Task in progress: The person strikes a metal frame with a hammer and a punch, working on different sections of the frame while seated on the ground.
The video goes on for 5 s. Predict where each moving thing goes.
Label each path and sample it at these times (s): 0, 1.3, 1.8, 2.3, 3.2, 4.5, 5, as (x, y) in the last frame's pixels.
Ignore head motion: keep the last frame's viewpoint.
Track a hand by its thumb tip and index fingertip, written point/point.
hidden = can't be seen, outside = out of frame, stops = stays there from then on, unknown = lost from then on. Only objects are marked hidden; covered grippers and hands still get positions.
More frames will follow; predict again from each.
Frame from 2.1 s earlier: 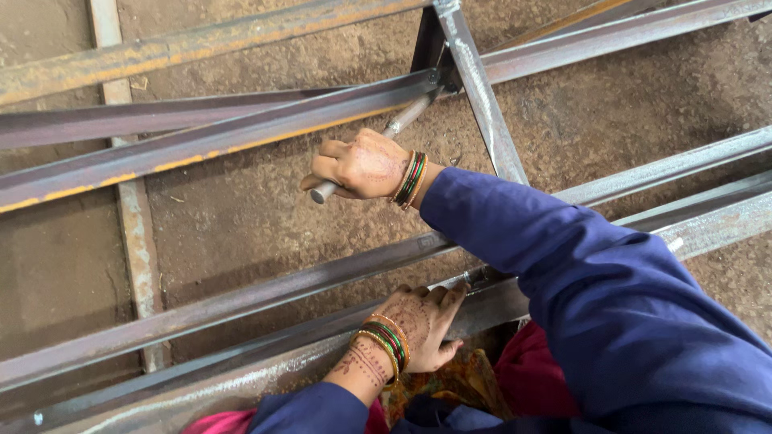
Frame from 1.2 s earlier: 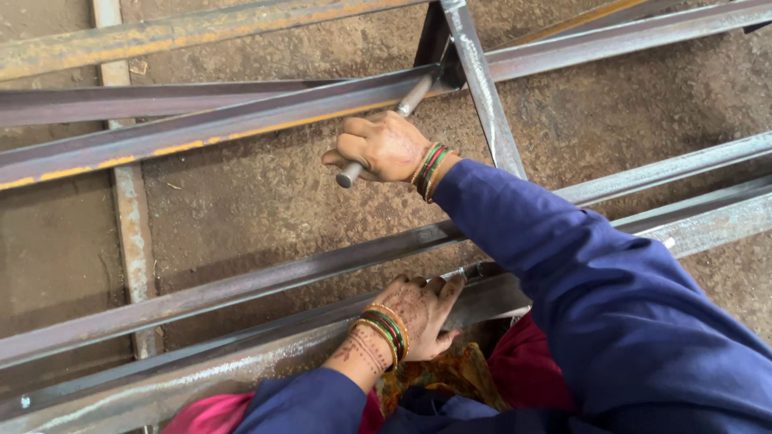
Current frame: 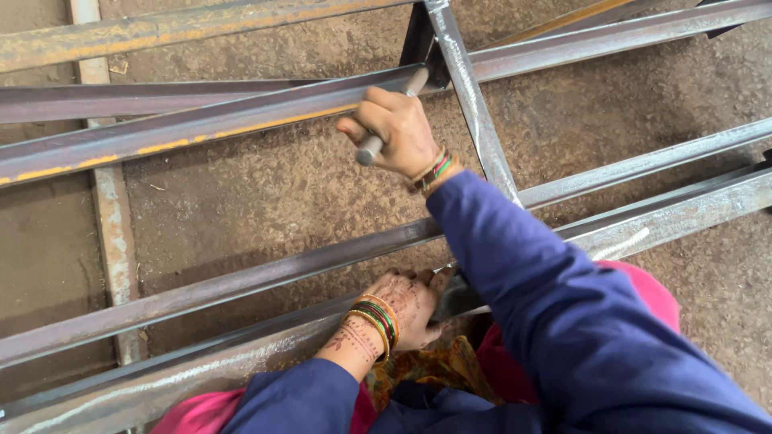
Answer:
steel chisel punch: (396, 111) (473, 148) (451, 155) (449, 154) (450, 152) (460, 145) (450, 144)
left hand: (444, 328)/(447, 261) (458, 318)/(456, 271) (459, 319)/(459, 270) (451, 291)/(460, 264) (445, 305)/(451, 272) (445, 317)/(448, 269) (446, 316)/(451, 265)
right hand: (337, 123)/(367, 128) (464, 163)/(471, 158) (428, 185)/(440, 175) (426, 185)/(437, 175) (432, 176)/(439, 170) (445, 160)/(459, 143) (431, 166)/(435, 157)

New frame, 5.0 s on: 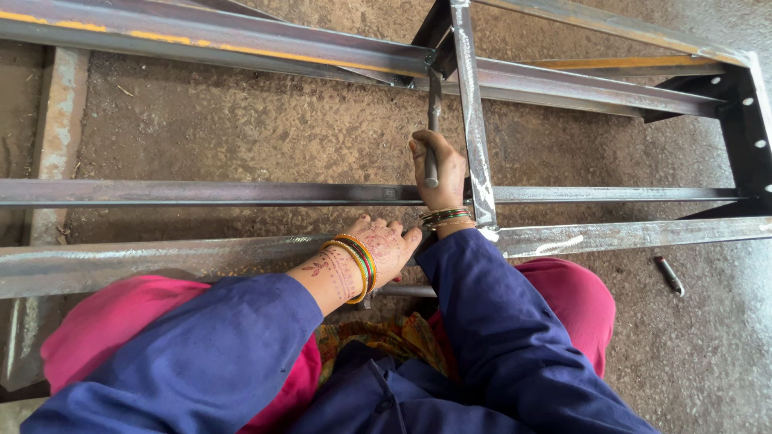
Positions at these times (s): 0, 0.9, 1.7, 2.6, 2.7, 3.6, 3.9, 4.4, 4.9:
steel chisel punch: (433, 125) (453, 107) (475, 103) (470, 107) (470, 108) (423, 113) (433, 114) (440, 114) (433, 118)
left hand: (399, 275)/(412, 230) (396, 262)/(421, 229) (400, 263)/(427, 229) (389, 267)/(422, 232) (392, 267)/(421, 231) (397, 262)/(418, 237) (405, 261)/(414, 245) (413, 260)/(428, 240) (410, 259)/(426, 240)
right hand: (413, 140)/(417, 135) (444, 110)/(446, 107) (472, 98)/(471, 97) (473, 102)/(464, 100) (468, 107)/(461, 103) (411, 123)/(410, 117) (421, 123)/(418, 117) (427, 119)/(429, 116) (419, 127)/(418, 122)

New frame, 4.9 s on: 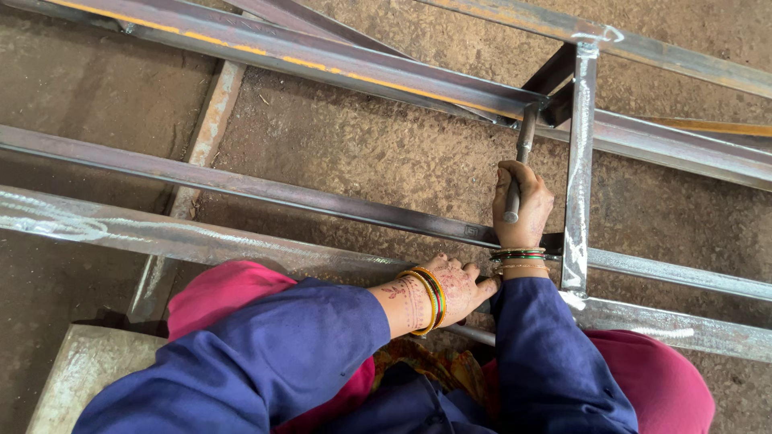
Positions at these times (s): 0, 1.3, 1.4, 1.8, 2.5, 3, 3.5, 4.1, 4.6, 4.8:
steel chisel punch: (521, 162) (523, 164) (526, 164) (541, 166) (532, 164) (512, 166) (544, 168) (561, 168) stops
left hand: (472, 300)/(492, 283) (448, 309)/(486, 281) (448, 310)/(487, 281) (454, 307)/(487, 281) (453, 306)/(488, 281) (450, 308)/(485, 281) (457, 305)/(488, 281) stops
right hand: (505, 169)/(504, 164) (508, 160)/(511, 164) (517, 161)/(513, 167) (545, 163)/(530, 167) (525, 160)/(515, 169) (490, 169)/(492, 165) (530, 162)/(527, 161) (568, 159)/(560, 158) (570, 161)/(554, 163) (570, 165)/(554, 166)

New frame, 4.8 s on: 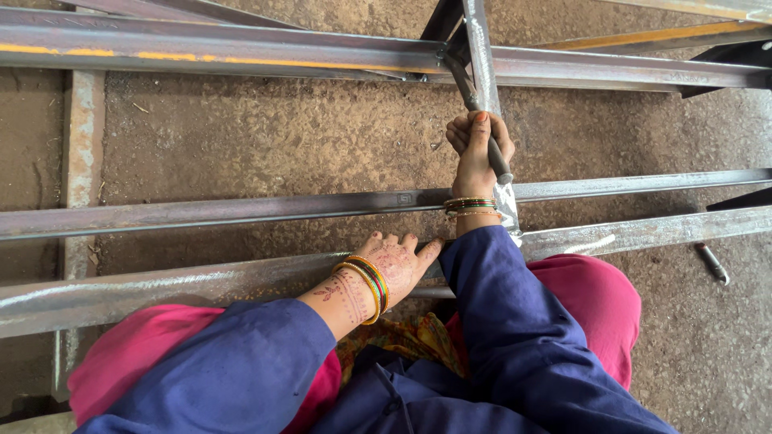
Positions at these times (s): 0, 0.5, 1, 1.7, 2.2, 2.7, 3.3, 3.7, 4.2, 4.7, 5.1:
steel chisel punch: (476, 116) (475, 118) (476, 118) (467, 111) (467, 117) (480, 115) (475, 116) (476, 114) (475, 114) (433, 121) (445, 113)
left hand: (409, 273)/(436, 241) (408, 272)/(435, 240) (410, 271)/(434, 240) (408, 274)/(435, 241) (406, 273)/(432, 241) (408, 272)/(435, 240) (405, 274)/(437, 239) (408, 271)/(436, 238) (403, 275)/(435, 237) (391, 286)/(432, 239) (395, 282)/(433, 238)
right hand: (485, 112)/(471, 116) (484, 112)/(471, 115) (477, 111)/(467, 109) (469, 107)/(459, 109) (468, 112)/(456, 117) (485, 110)/(474, 112) (482, 113)/(473, 113) (482, 110)/(471, 112) (478, 111)/(471, 109) (408, 135)/(411, 130) (429, 117)/(428, 117)

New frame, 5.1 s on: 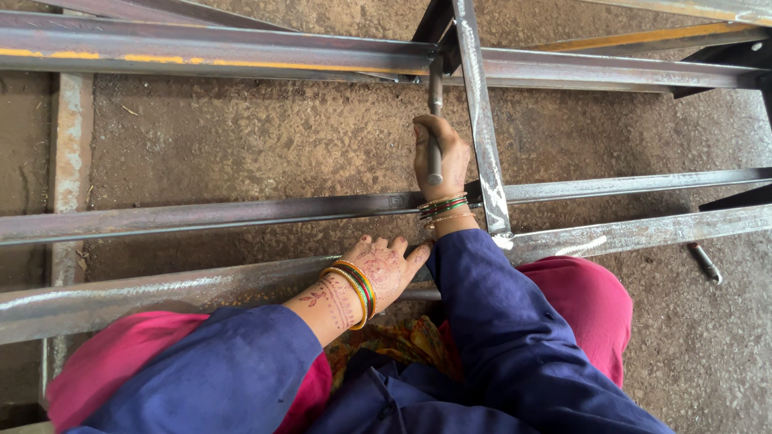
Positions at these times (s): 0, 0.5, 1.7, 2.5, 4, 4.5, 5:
steel chisel punch: (435, 118) (443, 118) (443, 124) (469, 149) hidden hidden hidden
left hand: (385, 289)/(425, 244) (409, 271)/(427, 245) (416, 269)/(437, 242) (452, 259)/(477, 196) unknown
right hand: (419, 122)/(419, 122) (427, 122)/(427, 116) (427, 122)/(434, 127) (473, 121)/(468, 122) (376, 244)/(376, 228) (322, 326)/(313, 304) (317, 339)/(298, 316)

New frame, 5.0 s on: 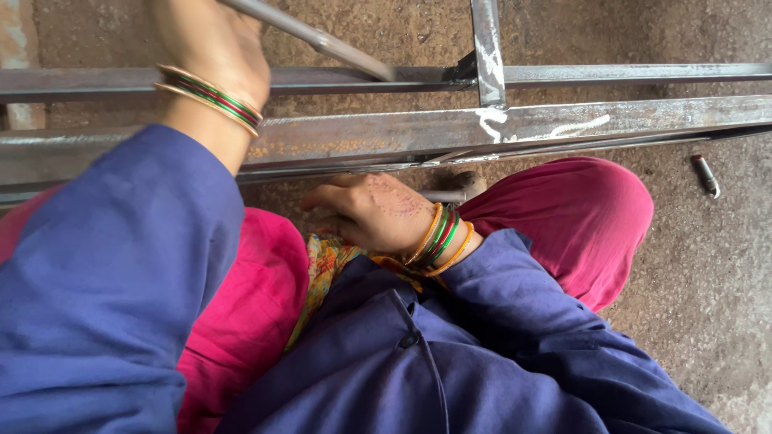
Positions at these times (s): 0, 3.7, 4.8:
steel chisel punch: hidden (277, 31) outside
metal-handled hammer: (439, 195) (408, 229) (402, 243)
right hand: (327, 230)/(306, 204) (378, 228)/(374, 202) (387, 250)/(383, 236)

